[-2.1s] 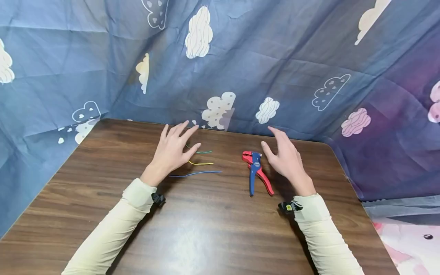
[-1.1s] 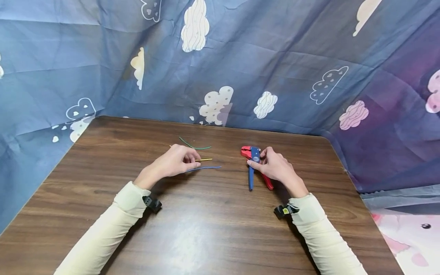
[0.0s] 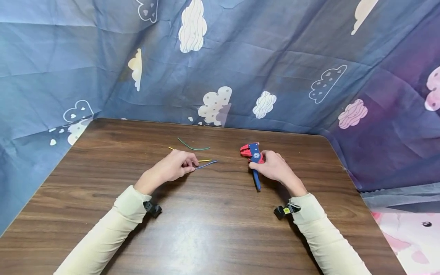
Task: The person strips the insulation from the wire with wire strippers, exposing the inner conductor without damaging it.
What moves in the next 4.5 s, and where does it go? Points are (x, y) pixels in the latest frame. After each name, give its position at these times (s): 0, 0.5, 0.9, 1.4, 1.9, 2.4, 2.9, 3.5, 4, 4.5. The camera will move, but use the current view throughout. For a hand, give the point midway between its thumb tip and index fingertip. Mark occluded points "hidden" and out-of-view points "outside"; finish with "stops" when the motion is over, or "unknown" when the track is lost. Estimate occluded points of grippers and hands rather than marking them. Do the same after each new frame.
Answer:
red and blue wire stripper: (255, 157) (252, 152) (255, 143) (253, 145) (248, 147) (246, 144) (246, 148) stops
blue wire: (196, 168) (194, 165) (203, 157) (209, 140) (209, 133) (204, 128) (203, 133) stops
left hand: (203, 168) (201, 163) (208, 158) (215, 143) (215, 135) (218, 131) (222, 134) stops
right hand: (261, 164) (255, 154) (263, 138) (258, 143) (254, 146) (252, 143) (251, 148) stops

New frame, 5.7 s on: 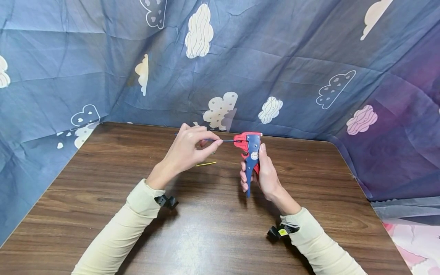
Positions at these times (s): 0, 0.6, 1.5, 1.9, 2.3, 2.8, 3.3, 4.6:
blue wire: (210, 141) (211, 141) (209, 145) (206, 150) (210, 161) (208, 172) (211, 173) (198, 176)
yellow wire: (197, 165) (197, 165) (197, 165) (197, 165) (197, 165) (197, 165) (197, 165) (208, 161)
left hand: (227, 143) (228, 143) (223, 147) (219, 152) (218, 162) (215, 173) (216, 172) (210, 161)

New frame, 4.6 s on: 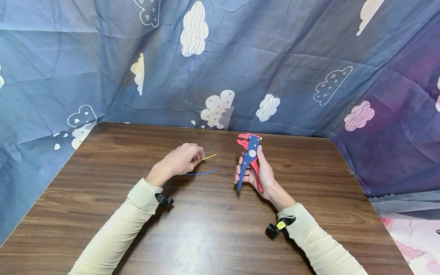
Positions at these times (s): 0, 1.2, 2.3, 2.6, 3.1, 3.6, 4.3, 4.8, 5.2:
red and blue wire stripper: (251, 155) (250, 156) (247, 159) (247, 159) stops
yellow wire: (201, 159) (203, 151) (201, 143) (202, 143) (203, 144) (206, 147) (207, 149) stops
left hand: (208, 159) (219, 152) (222, 144) (222, 144) (223, 144) (224, 146) (226, 148) stops
right hand: (256, 155) (256, 155) (252, 157) (252, 158) (250, 159) (249, 160) (252, 160) stops

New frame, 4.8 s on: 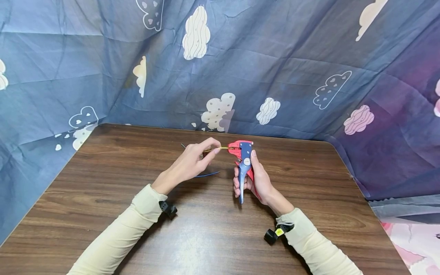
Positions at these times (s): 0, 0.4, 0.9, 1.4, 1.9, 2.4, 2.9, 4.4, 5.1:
yellow wire: (208, 150) (207, 151) (205, 151) (204, 152) (206, 152) (206, 150) (205, 149) (203, 159) (200, 162)
left hand: (227, 150) (227, 151) (226, 151) (227, 152) (229, 151) (228, 149) (225, 148) (221, 161) (215, 164)

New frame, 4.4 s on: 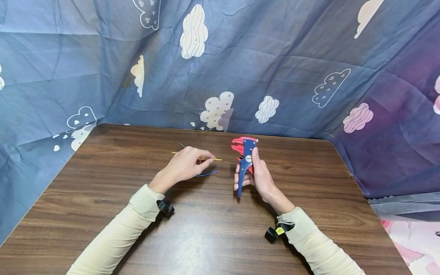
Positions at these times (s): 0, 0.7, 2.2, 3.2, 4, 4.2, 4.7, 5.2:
green wire: (183, 146) (183, 146) (183, 146) (196, 157) (196, 159) (196, 158) (197, 153) (196, 160)
left hand: (220, 160) (214, 163) (209, 162) (202, 156) (200, 156) (201, 155) (203, 153) (203, 157)

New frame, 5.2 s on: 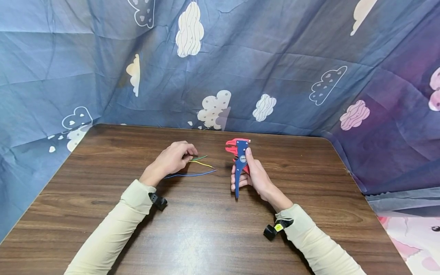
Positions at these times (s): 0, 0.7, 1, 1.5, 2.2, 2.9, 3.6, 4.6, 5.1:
green wire: (194, 159) (189, 157) (191, 157) (194, 154) (196, 151) (205, 148) (211, 145) (214, 147) (215, 148)
left hand: (201, 156) (194, 157) (197, 157) (199, 155) (209, 155) (217, 150) (219, 147) (221, 148) (222, 150)

